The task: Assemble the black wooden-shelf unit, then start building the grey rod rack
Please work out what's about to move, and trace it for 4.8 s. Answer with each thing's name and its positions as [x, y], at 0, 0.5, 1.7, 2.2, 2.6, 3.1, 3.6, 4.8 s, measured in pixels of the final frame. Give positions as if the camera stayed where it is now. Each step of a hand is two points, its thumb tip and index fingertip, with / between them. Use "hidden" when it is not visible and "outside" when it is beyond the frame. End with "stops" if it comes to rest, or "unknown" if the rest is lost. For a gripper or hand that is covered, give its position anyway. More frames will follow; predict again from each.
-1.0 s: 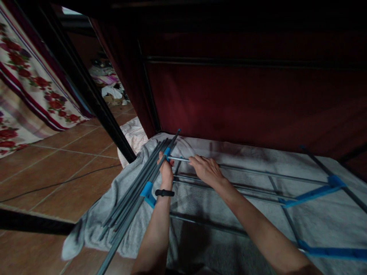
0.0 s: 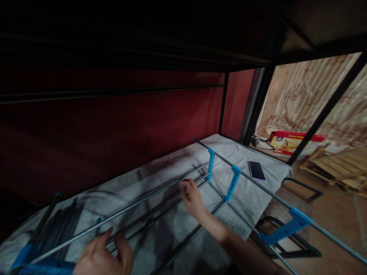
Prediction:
grey metal rod: [143, 199] [151, 193] [150, 192] [148, 192] [148, 192] [148, 192] [149, 192] [151, 192]
left hand: [123, 233]/[121, 225] [160, 190]/[157, 190] [158, 190]/[155, 190] [157, 190]/[154, 190] [157, 191]/[153, 190] [157, 190]/[154, 190] [157, 189]/[154, 190] [151, 198]/[150, 196]
right hand: [184, 192]/[179, 186] [210, 163]/[210, 155] [208, 160]/[207, 160] stops

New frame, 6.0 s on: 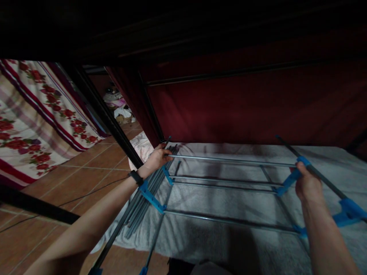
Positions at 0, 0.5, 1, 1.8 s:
left hand: [173, 159]/[173, 158] [168, 156]/[166, 152] [164, 149]/[168, 154] [166, 151]/[169, 156]

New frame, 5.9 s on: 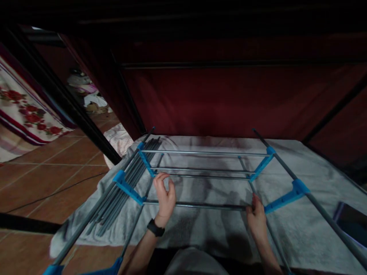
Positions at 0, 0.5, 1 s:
left hand: [171, 181]/[170, 176] [155, 175]/[155, 172] [156, 173]/[156, 170]
right hand: [249, 207]/[254, 195] [250, 183]/[258, 176] [250, 177]/[250, 175]

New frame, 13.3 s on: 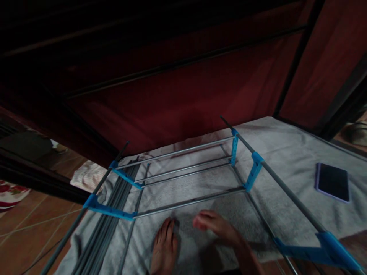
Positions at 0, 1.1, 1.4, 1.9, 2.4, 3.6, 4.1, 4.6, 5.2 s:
grey metal rod: hidden hidden hidden hidden hidden hidden hidden [97, 156] [162, 222]
left hand: [172, 237]/[174, 222] [173, 241]/[175, 224] [170, 239]/[174, 226] [133, 223]/[127, 219] [127, 227]/[125, 223] unknown
right hand: [196, 216]/[193, 220] [183, 210]/[181, 210] [183, 209]/[181, 209] [184, 206]/[183, 206] [185, 205]/[184, 204] [183, 206]/[182, 204] [180, 205]/[181, 204] [196, 196]/[189, 193] [216, 211]/[215, 210]

